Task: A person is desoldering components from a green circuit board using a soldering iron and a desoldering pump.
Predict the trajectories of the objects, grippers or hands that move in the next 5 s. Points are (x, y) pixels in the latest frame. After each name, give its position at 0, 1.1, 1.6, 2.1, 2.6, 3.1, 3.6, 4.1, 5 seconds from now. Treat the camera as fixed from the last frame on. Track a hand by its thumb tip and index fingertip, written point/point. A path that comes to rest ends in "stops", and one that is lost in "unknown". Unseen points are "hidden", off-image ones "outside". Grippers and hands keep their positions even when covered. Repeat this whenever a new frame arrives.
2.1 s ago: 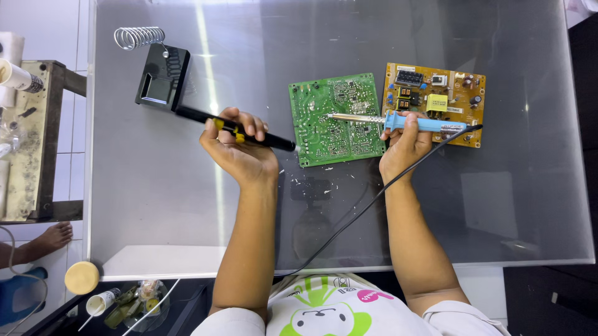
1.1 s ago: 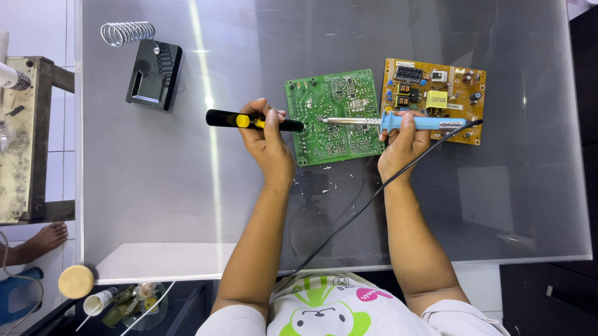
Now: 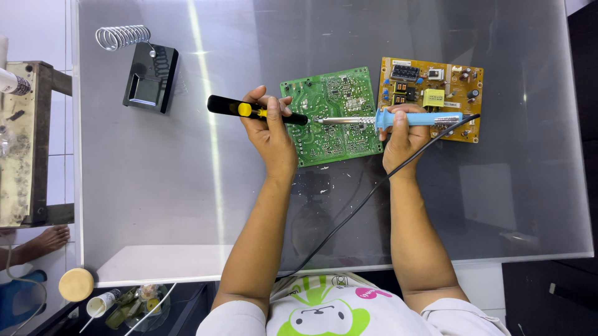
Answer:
black and yellow desoldering pump: (259, 112) (276, 111) (244, 138) (235, 134) (248, 121) (258, 125) stops
left hand: (271, 100)/(260, 91) (290, 101)/(283, 89) (191, 142)/(256, 150) (209, 124)/(225, 121) (259, 111)/(246, 101) (272, 117)/(260, 105) (273, 118)/(262, 104) (275, 119)/(264, 105) (278, 117)/(267, 102)
right hand: (400, 111)/(395, 114) (413, 112)/(406, 113) (404, 115)/(398, 115) (406, 114)/(400, 113) (411, 114)/(405, 113) (405, 115)/(398, 114) (401, 115)/(395, 114) (406, 114)/(399, 112) (406, 114)/(400, 112)

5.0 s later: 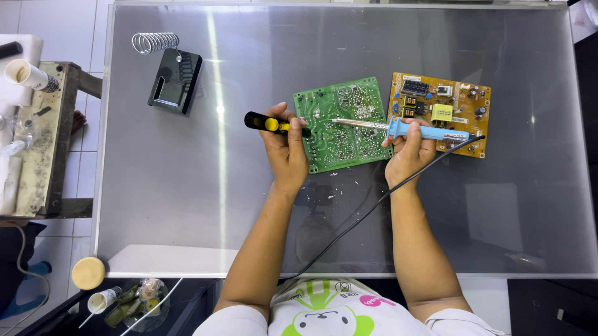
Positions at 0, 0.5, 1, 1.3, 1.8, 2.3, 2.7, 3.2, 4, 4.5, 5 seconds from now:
blue soldering iron: (406, 130) (411, 131) (407, 131) (402, 130) (396, 131) (394, 130) (394, 131) (393, 133) (407, 130) stops
black and yellow desoldering pump: (278, 126) (272, 125) (280, 128) (285, 129) (285, 129) (284, 129) (278, 124) (269, 112) (292, 104) (253, 141) (255, 139)
left hand: (294, 121)/(285, 106) (286, 119)/(274, 105) (295, 122)/(286, 108) (300, 124)/(292, 109) (300, 124)/(292, 109) (300, 124)/(292, 109) (292, 118)/(282, 104) (281, 105)/(269, 91) (307, 100)/(302, 86) (211, 123)/(263, 148) (234, 129)/(249, 122)
right hand: (415, 125)/(410, 123) (421, 125)/(414, 124) (417, 126)/(410, 126) (410, 126)/(405, 125) (404, 125)/(398, 124) (403, 125)/(397, 125) (401, 124)/(397, 126) (398, 125)/(396, 127) (416, 125)/(412, 125) (414, 126)/(409, 125) (419, 125)/(414, 125)

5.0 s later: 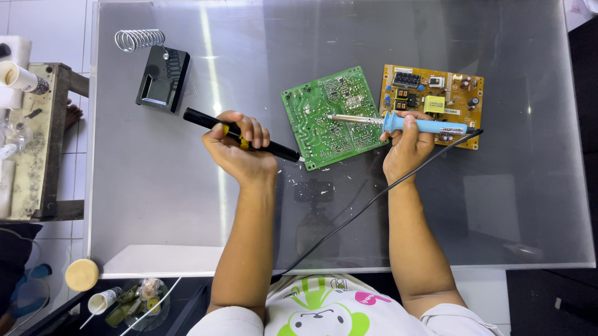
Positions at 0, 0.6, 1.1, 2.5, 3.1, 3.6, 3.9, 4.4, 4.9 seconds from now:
blue soldering iron: (401, 123) (406, 124) (403, 123) (400, 114) (401, 119) (414, 115) (408, 118) (404, 120) (403, 120)
black and yellow desoldering pump: (243, 136) (269, 159) (273, 163) (253, 103) (280, 94) (290, 98) (251, 135) (238, 132) (253, 131)
left hand: (221, 126)/(236, 118) (310, 169)/(279, 121) (307, 167)/(289, 129) (275, 104)/(252, 69) (293, 87)/(273, 66) (305, 95)/(292, 71) (202, 134)/(263, 147) (213, 121)/(213, 103) (257, 118)/(244, 109)
right hand: (410, 118)/(406, 117) (418, 118)/(411, 117) (415, 118)/(407, 118) (406, 107)/(401, 110) (407, 113)/(402, 115) (426, 110)/(419, 110) (419, 111)/(412, 112) (413, 111)/(408, 113) (411, 113)/(405, 114)

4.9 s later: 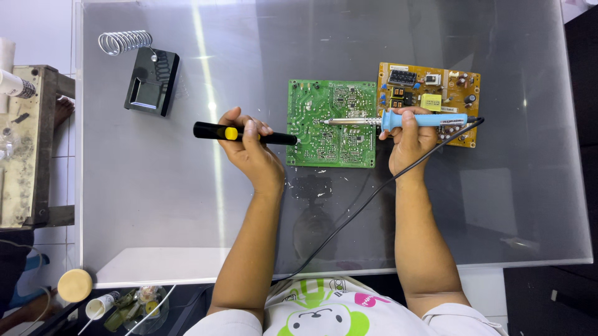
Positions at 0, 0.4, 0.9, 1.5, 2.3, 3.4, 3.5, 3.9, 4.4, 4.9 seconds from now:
blue soldering iron: (399, 120) (393, 128) (383, 123) (379, 111) (388, 121) (407, 137) (407, 138) (406, 139) (409, 140) (414, 140)
black and yellow desoldering pump: (246, 135) (263, 140) (265, 139) (254, 130) (271, 112) (232, 137) (232, 137) (234, 133) (257, 128) (271, 131)
left hand: (250, 122)/(236, 114) (273, 127)/(267, 119) (280, 125)/(266, 115) (273, 125)/(243, 102) (285, 104)/(259, 83) (216, 124)/(226, 111) (219, 124)/(221, 110) (208, 122)/(221, 110) (279, 123)/(255, 108) (288, 126)/(272, 103)
right hand: (407, 113)/(402, 114) (395, 119)/(394, 120) (375, 113)/(380, 112) (369, 102)/(371, 101) (383, 112)/(385, 110) (416, 128)/(409, 128) (415, 131)/(409, 130) (415, 133)/(408, 131) (420, 133)/(413, 132) (425, 134)/(418, 132)

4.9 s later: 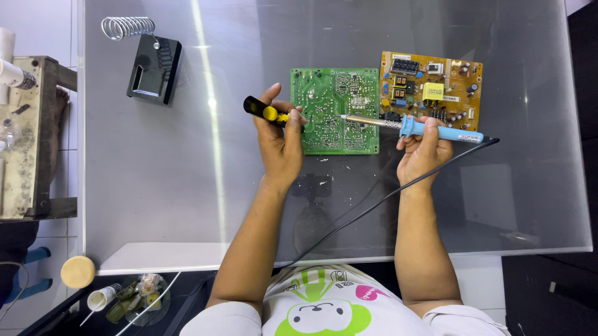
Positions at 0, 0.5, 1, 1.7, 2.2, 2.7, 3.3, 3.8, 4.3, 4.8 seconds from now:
black and yellow desoldering pump: (276, 117) (275, 119) (273, 121) (271, 99) (283, 92) (302, 89) (257, 117) (243, 113) (252, 111) (256, 108)
left hand: (293, 112)/(277, 88) (295, 116)/(278, 92) (294, 118)/(277, 95) (284, 90)/(259, 71) (296, 84)/(275, 65) (318, 84)/(302, 62) (209, 118)/(273, 131) (228, 102)/(230, 92) (239, 102)/(250, 97) (269, 100)/(257, 93)
right hand: (428, 123)/(421, 121) (424, 121)/(416, 119) (422, 121)/(414, 120) (417, 116)/(415, 116) (414, 118)/(414, 118) (431, 120)/(428, 120) (423, 120)/(418, 120) stops

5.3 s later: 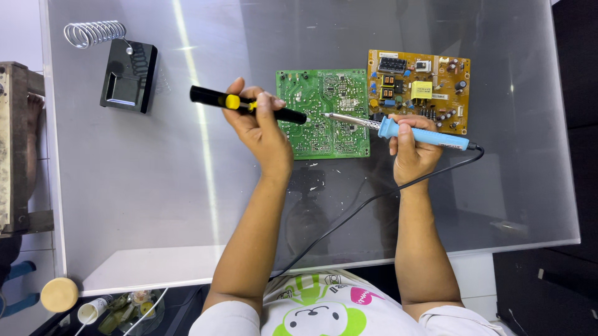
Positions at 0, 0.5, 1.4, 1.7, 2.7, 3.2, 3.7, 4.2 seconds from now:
blue soldering iron: (397, 132) (396, 132) (418, 108) (425, 84) (397, 91) stops
black and yellow desoldering pump: (249, 105) (270, 97) (237, 119) (213, 117) (237, 110) (244, 114) stops
left hand: (260, 96)/(239, 85) (284, 88)/(270, 80) (183, 126)/(255, 130) (153, 117)/(227, 130) (250, 98)/(237, 92) (256, 101)/(235, 84) stops
right hand: (403, 123)/(402, 127) (401, 125)/(401, 129) (434, 99)/(423, 99) (451, 66)/(429, 72) (419, 67)/(401, 82) stops

